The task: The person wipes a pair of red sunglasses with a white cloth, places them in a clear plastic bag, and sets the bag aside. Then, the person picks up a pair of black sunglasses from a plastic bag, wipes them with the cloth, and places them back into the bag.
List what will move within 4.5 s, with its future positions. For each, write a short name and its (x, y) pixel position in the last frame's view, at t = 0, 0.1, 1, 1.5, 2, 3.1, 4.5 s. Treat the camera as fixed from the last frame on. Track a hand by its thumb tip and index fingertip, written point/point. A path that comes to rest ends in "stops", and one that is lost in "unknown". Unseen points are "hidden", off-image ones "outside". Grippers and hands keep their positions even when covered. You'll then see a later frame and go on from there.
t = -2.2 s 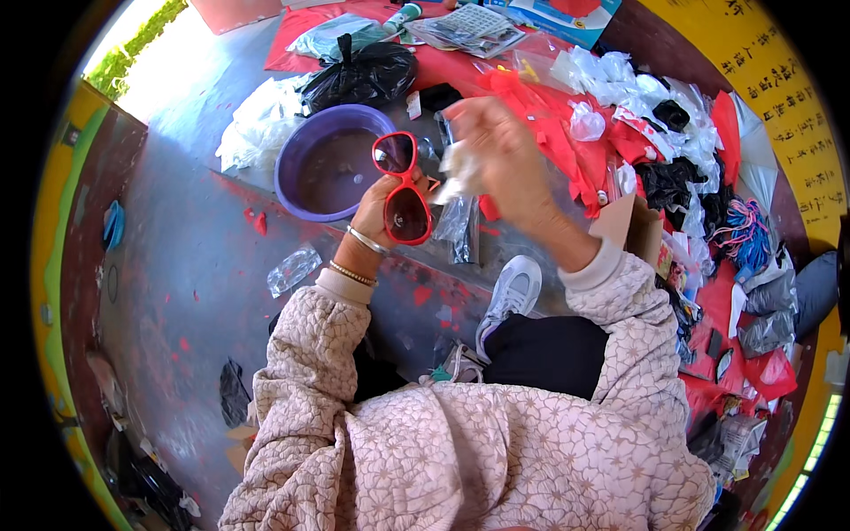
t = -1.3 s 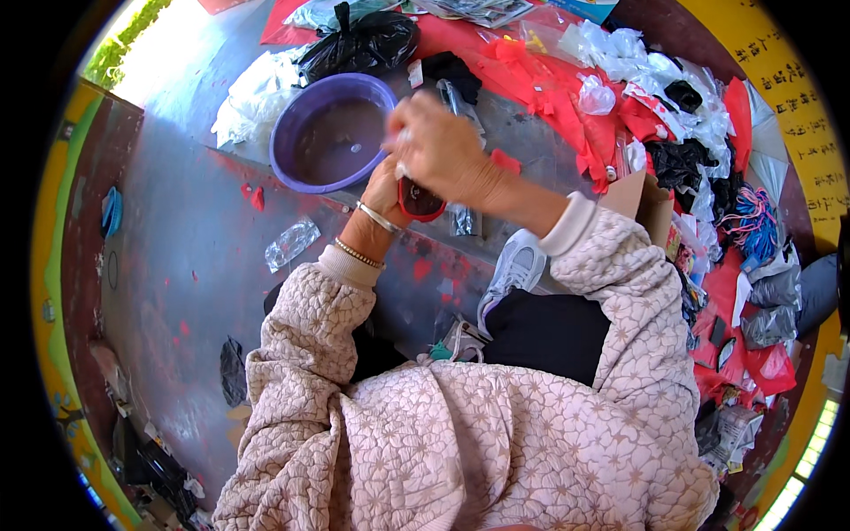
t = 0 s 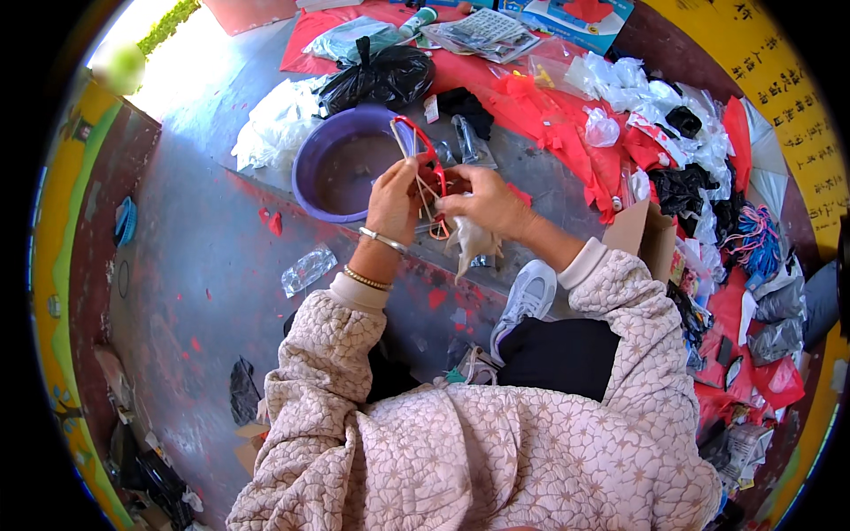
red sunglasses: (425, 173) (433, 170) (412, 188) (420, 199) (429, 210) (411, 199) (412, 195)
white cloth: (474, 242) (479, 236) (494, 230) (488, 241) (506, 199) (475, 201) (434, 233)
left hand: (409, 161)/(425, 158) (399, 156)/(422, 153) (396, 157)/(412, 156) (414, 164)/(426, 160) (437, 187)/(453, 188) (400, 167)/(419, 170) (381, 151)/(414, 145)
right hand: (438, 202)/(434, 182) (453, 192)/(443, 187) (441, 191)/(454, 199) (447, 209)/(446, 211) (497, 119)/(458, 123) (461, 201)/(458, 181) (437, 241)/(420, 241)

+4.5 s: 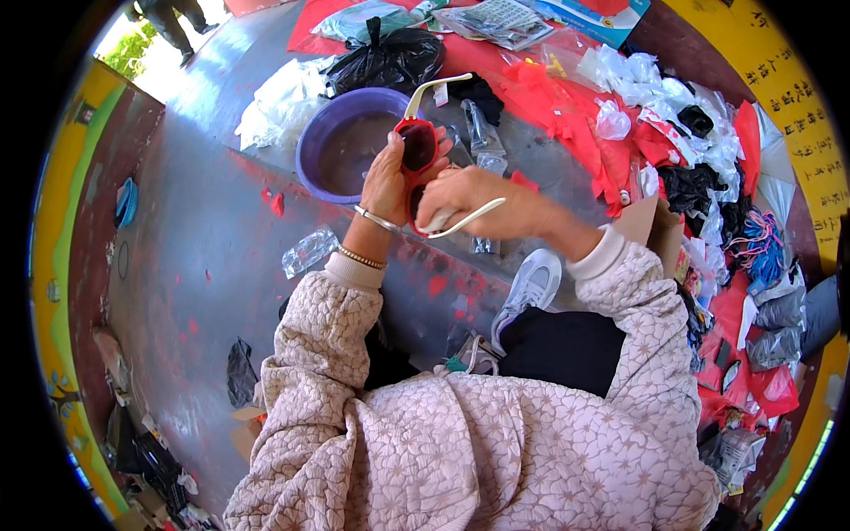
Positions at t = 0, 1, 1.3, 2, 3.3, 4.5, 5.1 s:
red sunglasses: (421, 177) (438, 203) (444, 211) (443, 179) (450, 202) (416, 196) (417, 191)
white cloth: (442, 216) (504, 157) (500, 180) (515, 181) (514, 202) (419, 156) (422, 121)
left hand: (391, 130)/(425, 126) (427, 151)/(460, 160) (440, 156)/(468, 167) (451, 179)/(465, 181) (426, 184)/(494, 212) (432, 169)/(442, 165) (419, 179)/(427, 170)
right hand: (445, 225)/(428, 224) (456, 89)/(467, 129) (439, 138)/(461, 158) (461, 150)/(480, 133) (482, 166)/(452, 140) (393, 168)/(424, 149) (413, 127)/(419, 119)

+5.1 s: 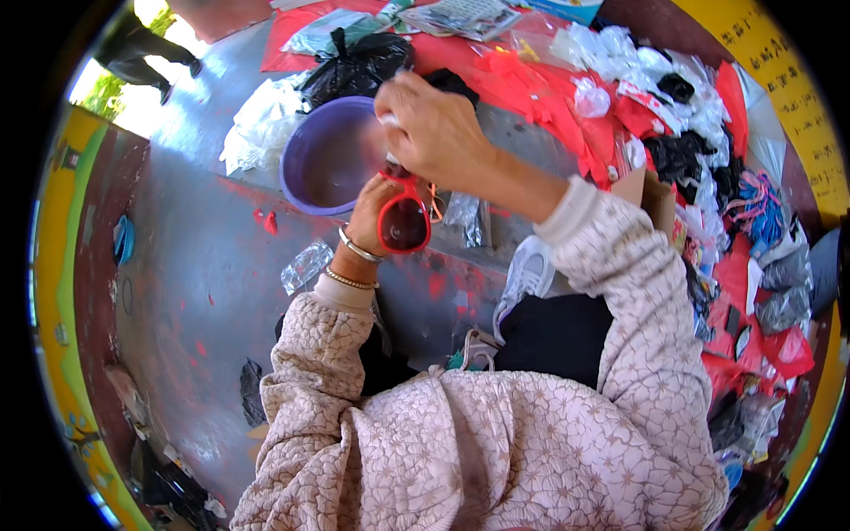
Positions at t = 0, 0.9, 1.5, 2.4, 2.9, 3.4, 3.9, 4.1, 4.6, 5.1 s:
red sunglasses: (397, 192) (347, 185) (357, 201) (310, 258) (316, 308) (386, 204) (428, 201) (422, 197) (422, 217) (433, 255)
white cloth: (389, 123) (459, 130) (493, 183) (470, 198) (430, 268) (532, 200) (493, 189) (475, 215) (485, 211) (507, 227)
clear plastic bag: (461, 210) (461, 210) (469, 183) outside (525, 457) (545, 311) (368, 231) (342, 219) (321, 287) (467, 279)
left hand: (397, 180)/(405, 170) (350, 169)/(364, 162) (352, 192)/(371, 184) (317, 248)/(332, 229) (363, 314)/(364, 299) (384, 208)/(396, 187) (423, 185)/(431, 191) (409, 190)/(407, 192) (420, 207)/(430, 212) (438, 246)/(449, 247)
right hand: (381, 131)/(386, 122) (470, 98)/(467, 102) (470, 160)/(478, 152) (432, 163)/(432, 145) (378, 221)/(382, 182) (494, 153)/(497, 141) (432, 150)/(453, 151) (411, 193)/(436, 165) (437, 214)/(408, 155) (463, 241)/(436, 218)

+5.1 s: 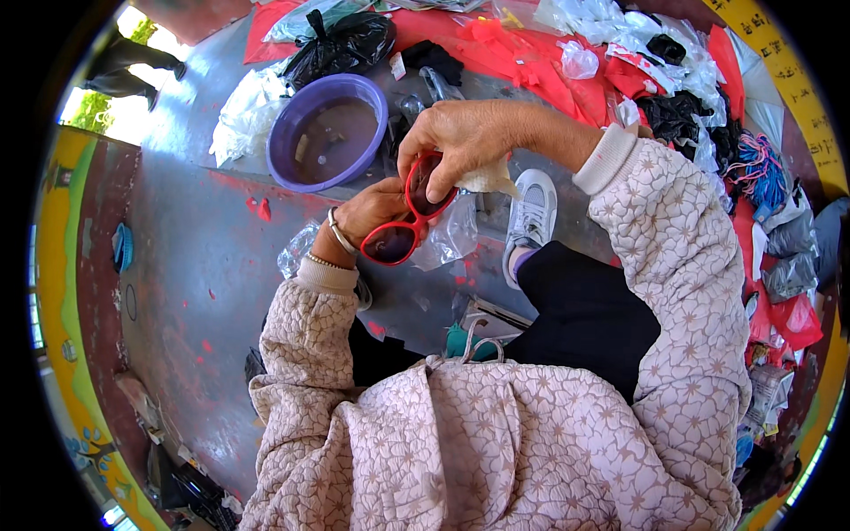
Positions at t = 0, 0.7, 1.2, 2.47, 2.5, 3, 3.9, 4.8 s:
red sunglasses: (413, 215) (485, 36) (457, 109) (428, 139) (428, 139) (409, 142) (493, 64) (392, 107)
white cloth: (487, 179) (569, 92) (556, 128) (516, 156) (517, 156) (524, 153) (535, 149) (461, 176)
clear plastic bag: (446, 234) (381, 162) (384, 159) (369, 160) (369, 160) (307, 151) outside (337, 81)
left hand: (418, 206)/(431, 208) (359, 160)/(347, 141) (350, 147)/(358, 144) (375, 160)/(382, 151) (373, 159)/(381, 151) (363, 157)/(365, 149) (392, 10)/outside (370, 86)/(396, 70)
right hand: (442, 196)/(414, 177) (526, 41)/(506, 26) (502, 103)/(487, 81) (469, 136)/(452, 111) (468, 136)/(452, 112) (445, 162)/(436, 126) (526, 89)/(523, 61) (427, 115)/(424, 103)

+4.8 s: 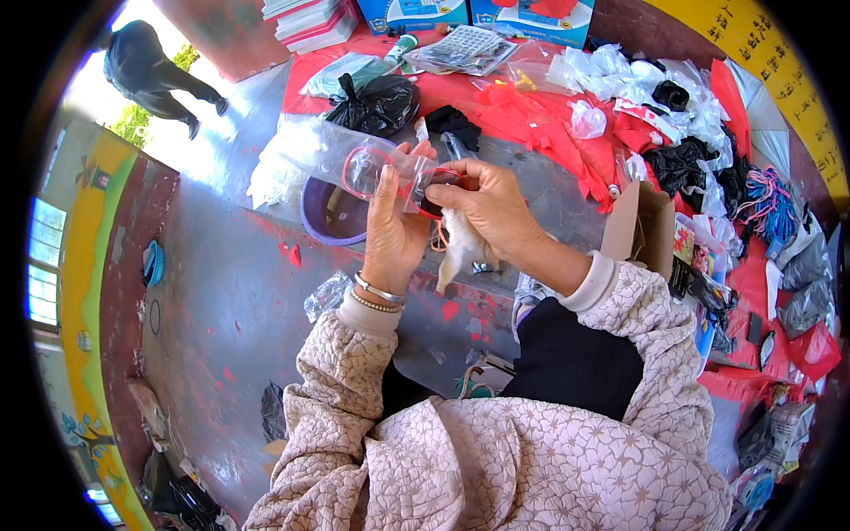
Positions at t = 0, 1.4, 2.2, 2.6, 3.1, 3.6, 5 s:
red sunglasses: (404, 183) (371, 195) (374, 206) (402, 186) (423, 174) (393, 214) (411, 242)
white cloth: (461, 244) (456, 240) (455, 249) (486, 226) (492, 211) (485, 230) (473, 213)
clear plastic bag: (359, 159) (372, 198) (378, 205) (407, 184) (420, 172) (404, 204) (410, 229)
left hand: (385, 166)/(409, 150) (390, 204)/(414, 186) (407, 211)/(416, 197) (342, 205)/(357, 192) (359, 209)/(364, 180) (331, 203)/(348, 215) (399, 212)/(404, 206)
right hand: (432, 192)/(432, 179) (431, 204)/(424, 199) (432, 205)/(437, 201) (466, 171)/(471, 171) (487, 148)/(489, 152) (463, 179)/(467, 180) (426, 184)/(428, 178)

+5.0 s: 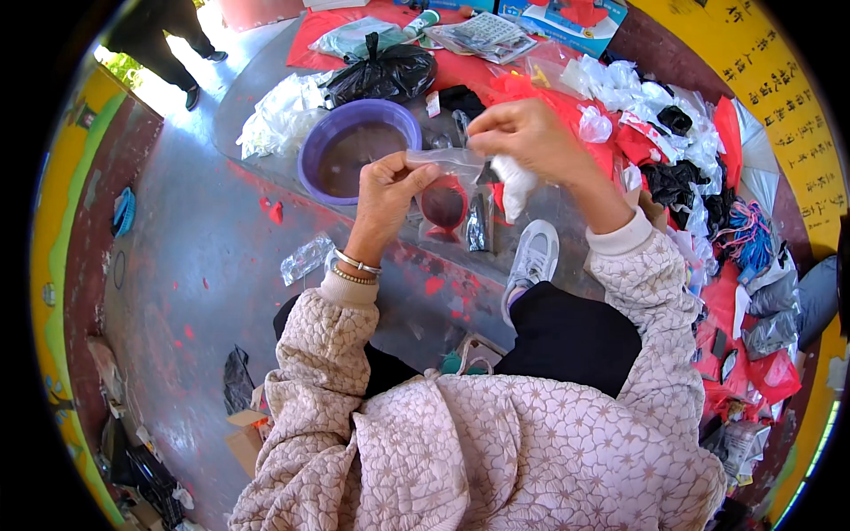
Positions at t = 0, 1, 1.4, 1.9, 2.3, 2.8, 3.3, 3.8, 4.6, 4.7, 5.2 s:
red sunglasses: (444, 202) (478, 173) (448, 201) (442, 203) (446, 199) (447, 206) (448, 212) (451, 170) (434, 211) (439, 219) (421, 217)
white cloth: (514, 183) (513, 179) (491, 205) (489, 210) (484, 214) (482, 215) (485, 220) (492, 184) (478, 109) (421, 145) (501, 110)
clear plastic bag: (445, 189) (477, 161) (443, 186) (439, 187) (439, 185) (441, 193) (446, 197) (451, 156) (431, 201) (437, 214) (421, 211)
left hand: (436, 170)/(440, 165) (372, 144)/(393, 141) (437, 175)/(438, 157) (432, 170)/(436, 165) (441, 177)/(441, 172) (436, 181)/(437, 182) (438, 174)/(441, 181) (421, 152)/(385, 114) (397, 168)/(424, 135) (393, 169)/(419, 146) (391, 156)/(432, 137)
right hand: (475, 146)/(474, 142) (498, 136)/(501, 141) (466, 166)/(469, 166) (457, 167)/(454, 163) (458, 173)/(460, 172) (456, 175)/(456, 176) (459, 178)/(461, 180) (462, 129)/(465, 137) (477, 51)/(470, 61) (418, 127)/(416, 122) (497, 63)/(491, 64)

